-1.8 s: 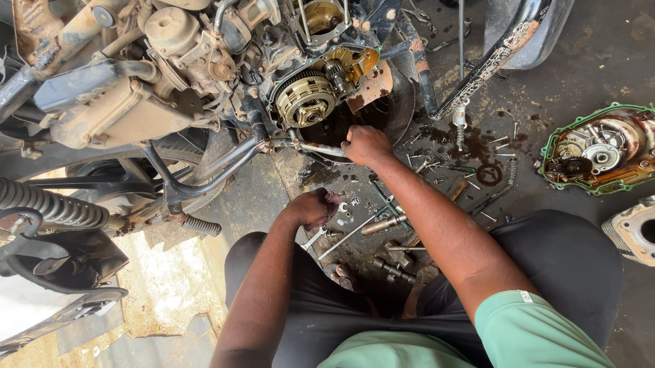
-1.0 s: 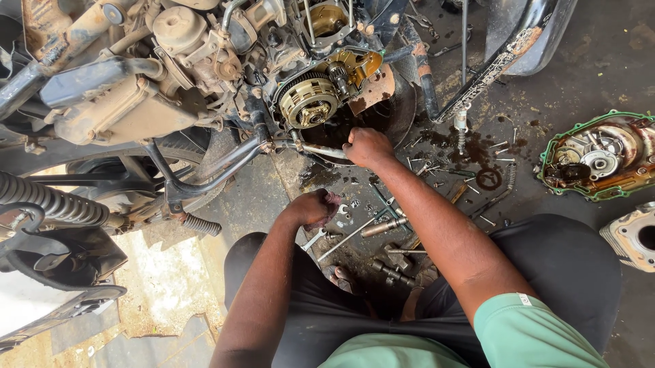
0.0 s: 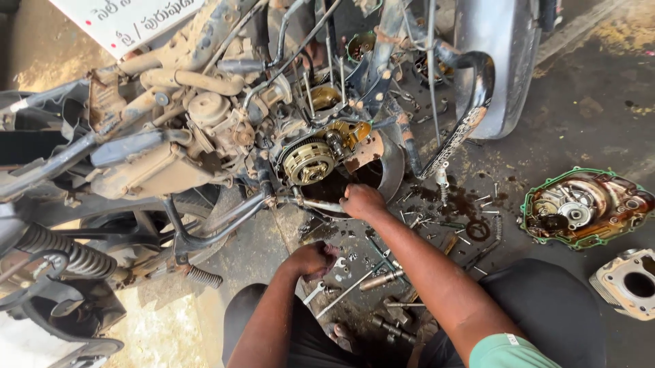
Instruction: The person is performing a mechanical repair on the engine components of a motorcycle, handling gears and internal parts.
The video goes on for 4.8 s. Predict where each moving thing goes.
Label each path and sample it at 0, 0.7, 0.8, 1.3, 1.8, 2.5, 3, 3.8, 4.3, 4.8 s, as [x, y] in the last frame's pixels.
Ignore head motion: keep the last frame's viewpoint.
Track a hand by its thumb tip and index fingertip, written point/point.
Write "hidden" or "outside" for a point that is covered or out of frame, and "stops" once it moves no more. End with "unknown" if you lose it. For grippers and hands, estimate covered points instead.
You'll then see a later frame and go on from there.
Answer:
pink cloth rag: [329, 257] [318, 250] [317, 248] [315, 243] stops
left hand: [333, 258]/[330, 256] [325, 249]/[321, 245] [327, 247]/[321, 247] [324, 245]/[325, 243] [316, 250]/[316, 248] [322, 237]/[316, 242] [316, 239]/[318, 239] [319, 241]/[319, 236] [323, 241]/[317, 246] [316, 244]/[315, 246]

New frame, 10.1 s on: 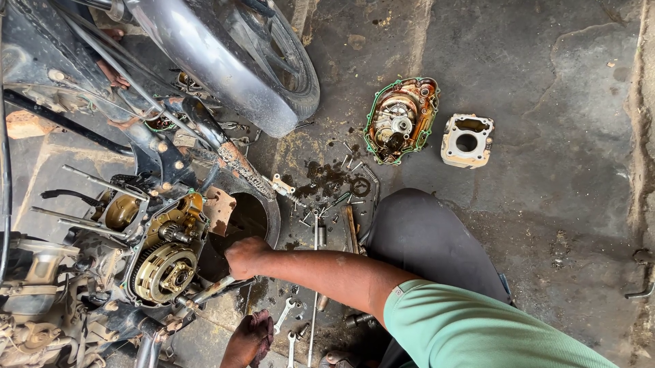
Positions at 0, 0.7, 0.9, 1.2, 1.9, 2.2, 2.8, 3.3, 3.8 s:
pink cloth rag: [263, 327] [268, 320] [271, 324] [278, 320] [263, 324] [254, 303] [187, 294] [193, 313] [184, 321]
left hand: [264, 328]/[268, 321] [272, 318]/[267, 320] [275, 319]/[274, 324] [283, 319]/[278, 318] [262, 316]/[273, 335] [246, 300]/[243, 307] [174, 333]/[204, 301] [187, 343]/[186, 317] [197, 306]/[217, 302]
right hand: [240, 268]/[242, 264] [233, 263]/[242, 256] [227, 248]/[232, 245] [215, 243]/[211, 240] [232, 279]/[234, 274] [233, 284]/[231, 281] [187, 305]/[178, 299] [198, 314]/[188, 316] [187, 352]/[186, 346]

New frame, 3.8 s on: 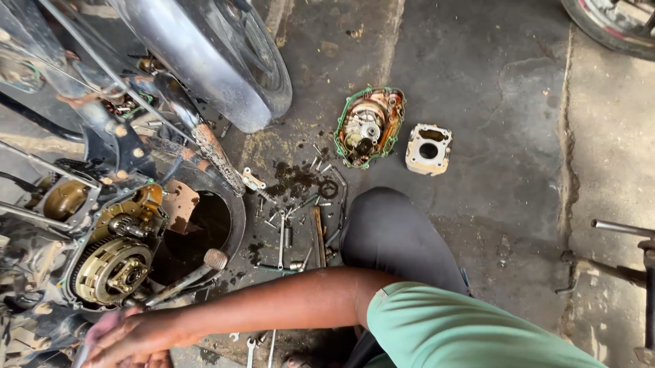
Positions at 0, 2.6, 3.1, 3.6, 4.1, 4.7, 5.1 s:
pink cloth rag: [101, 330] [210, 308] [213, 306] [211, 305] [220, 313] stops
left hand: [121, 315]/[146, 311] [207, 306]/[210, 313] [213, 307]/[211, 309] [214, 307]/[215, 308] [222, 316]/[221, 322] [223, 314]/[219, 318] [223, 313]/[221, 316]

